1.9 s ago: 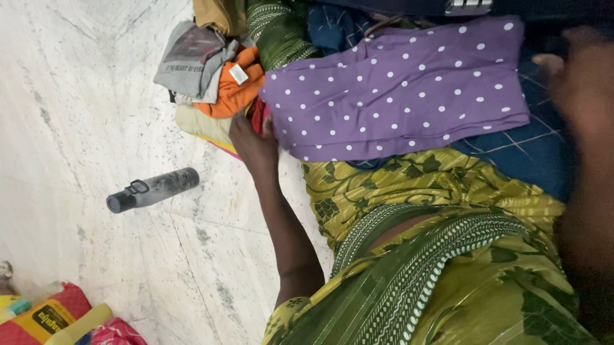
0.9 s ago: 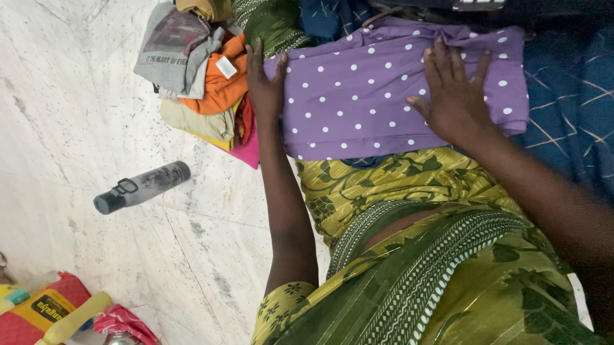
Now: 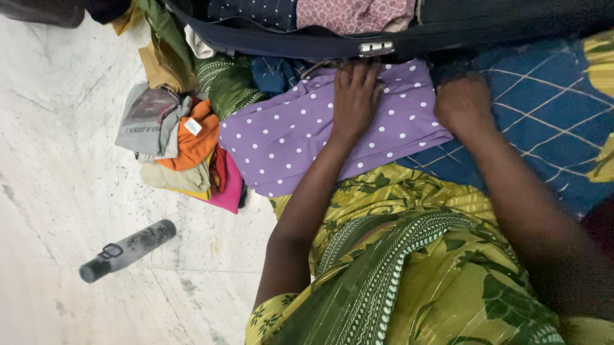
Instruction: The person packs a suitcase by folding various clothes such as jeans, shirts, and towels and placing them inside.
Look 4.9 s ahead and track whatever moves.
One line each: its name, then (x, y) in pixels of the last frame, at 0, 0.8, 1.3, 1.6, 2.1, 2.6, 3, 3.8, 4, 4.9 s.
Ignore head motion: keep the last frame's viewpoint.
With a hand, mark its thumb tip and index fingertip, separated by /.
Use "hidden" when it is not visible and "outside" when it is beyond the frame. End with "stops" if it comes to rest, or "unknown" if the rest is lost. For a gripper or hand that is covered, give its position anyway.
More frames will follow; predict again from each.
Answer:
purple polka-dot garment: (326, 127) (316, 123) (316, 133) (317, 137) (329, 134) (337, 139) (334, 141) (330, 152) (325, 154) (325, 154)
left hand: (385, 88)/(379, 61) (373, 93)/(368, 73) (373, 95)/(361, 89) (372, 94)/(359, 92) (346, 79)/(339, 73) (317, 77)/(310, 74) (315, 75)/(306, 71) (337, 95)/(310, 75) (320, 88)/(305, 65) (326, 85)/(314, 61)
right hand: (434, 85)/(442, 89) (413, 96)/(425, 95) (409, 116)/(417, 115) (410, 117)/(420, 117) (420, 98)/(423, 92) (421, 81)/(424, 82) (406, 86)/(412, 87) (401, 90)/(407, 89) (404, 91)/(409, 94) (356, 87)/(367, 68)

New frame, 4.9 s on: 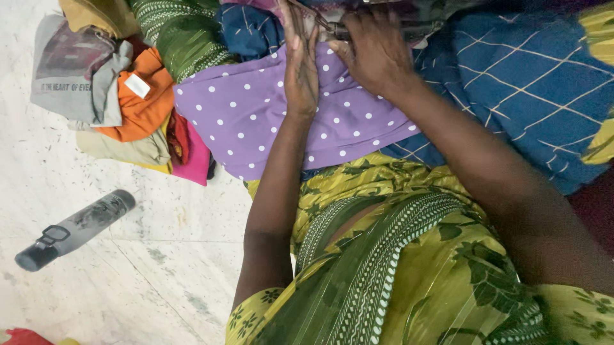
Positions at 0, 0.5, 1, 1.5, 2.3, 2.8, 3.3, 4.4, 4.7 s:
purple polka-dot garment: (293, 117) (293, 117) (293, 117) (293, 117) (304, 100) (313, 96) (315, 101) (235, 128) (244, 99)
left hand: (297, 41)/(280, 4) (332, 49)/(283, 13) (323, 29)/(273, 7) (315, 30)/(279, 7) (281, 55)/(266, 33) (295, 87)/(261, 64) (293, 97)/(259, 75) (155, 152)/(173, 123) (173, 144)/(161, 122)
right hand: (333, 44)/(348, 19) (338, 60)/(337, 45) (333, 58)/(334, 40) (342, 59)/(341, 27) (379, 68)/(395, 48) (374, 87)/(412, 72) (391, 68)/(413, 50) (156, 190)/(134, 130) (256, 185)/(222, 155)

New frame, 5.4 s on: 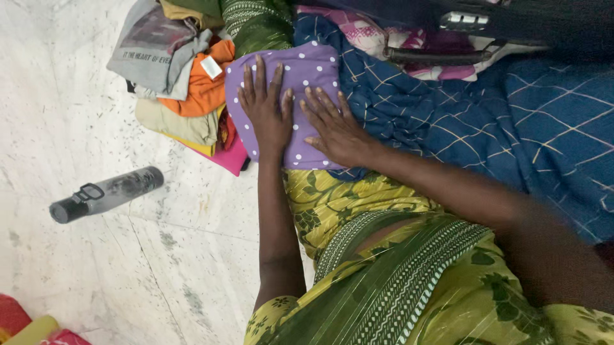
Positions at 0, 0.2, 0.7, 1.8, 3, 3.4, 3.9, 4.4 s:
purple polka-dot garment: (288, 105) (293, 109) (310, 114) (317, 139) outside outside outside outside
left hand: (290, 91)/(282, 65) (288, 91)/(279, 67) (278, 86)/(272, 65) (264, 114)/(255, 98) outside outside outside outside
right hand: (307, 142)/(302, 101) (313, 136)/(317, 98) (328, 108)/(339, 109) (334, 143)/(334, 110) outside outside outside outside

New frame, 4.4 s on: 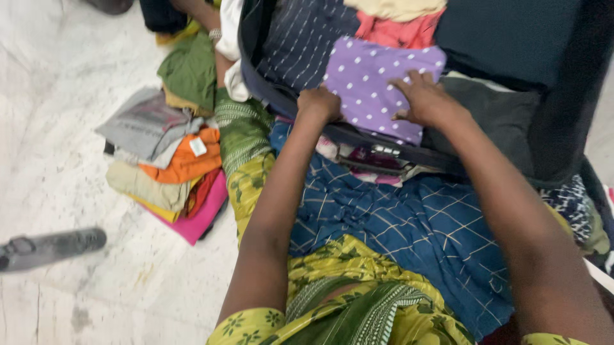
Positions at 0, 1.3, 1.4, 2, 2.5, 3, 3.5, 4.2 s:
grey printed T-shirt: (146, 125) (161, 112) (162, 111) (164, 117) (138, 97) (280, 182) (277, 180) (388, 203)
left hand: (342, 121)/(331, 103) (153, 152)/(142, 138) (150, 141)/(136, 137) (130, 125)/(132, 130) (126, 103)/(118, 98) (283, 235)/(277, 214) (289, 240)/(274, 214) (254, 150)/(245, 136)
right hand: (399, 124)/(393, 91) (400, 130)/(385, 104) (397, 131)/(383, 106) (395, 134)/(395, 125) (403, 135)/(403, 126) (414, 141)/(418, 134) (306, 222)/(286, 204) (395, 203)/(393, 197)

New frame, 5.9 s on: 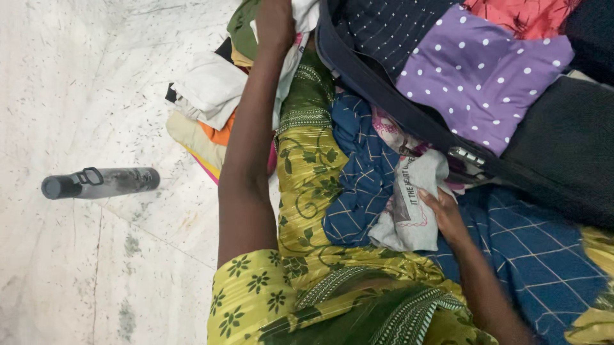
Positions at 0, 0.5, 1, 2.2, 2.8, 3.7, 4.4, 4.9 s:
grey printed T-shirt: (413, 203) (408, 205) (409, 201) (402, 188) (398, 195) (395, 196) (302, 188) (320, 188)
white T-shirt with logos: (297, 34) (296, 28) (295, 23) (293, 4) (288, 5) (269, 21) (288, 67) (288, 67)
right hand: (422, 193)/(415, 187) (417, 194)/(412, 190) (416, 190)/(411, 186) (410, 179)/(404, 175) (407, 185)/(401, 180) (405, 186)/(401, 181) (322, 224)/(302, 207) (332, 227)/(326, 202)

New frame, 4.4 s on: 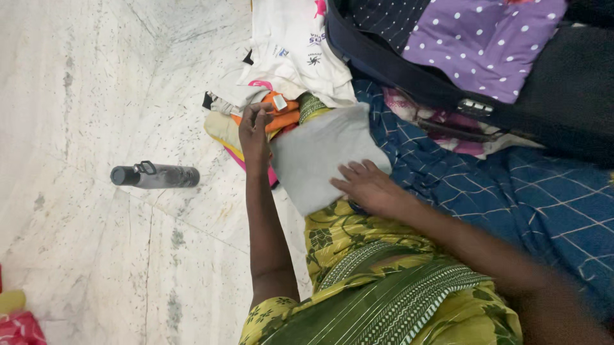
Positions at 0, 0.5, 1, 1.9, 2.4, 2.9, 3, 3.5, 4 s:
grey printed T-shirt: (328, 158) (345, 159) (347, 157) (336, 165) (343, 166) (378, 144) (392, 140) (394, 134) (382, 138)
left hand: (263, 111)/(270, 106) (336, 153)/(333, 136) (346, 151)/(344, 128) (344, 228)/(348, 216) (321, 109)/(310, 104) (290, 129)/(281, 127) (291, 141)/(279, 127) (343, 122)/(321, 102) (297, 122)/(280, 103)
right hand: (350, 190)/(330, 177) (362, 196)/(353, 173) (348, 133)/(356, 115) (381, 235)/(353, 210) (405, 213)/(373, 207) (495, 149)/(473, 145) (510, 148)/(484, 142) (423, 169)/(419, 155) (408, 177)/(409, 149)

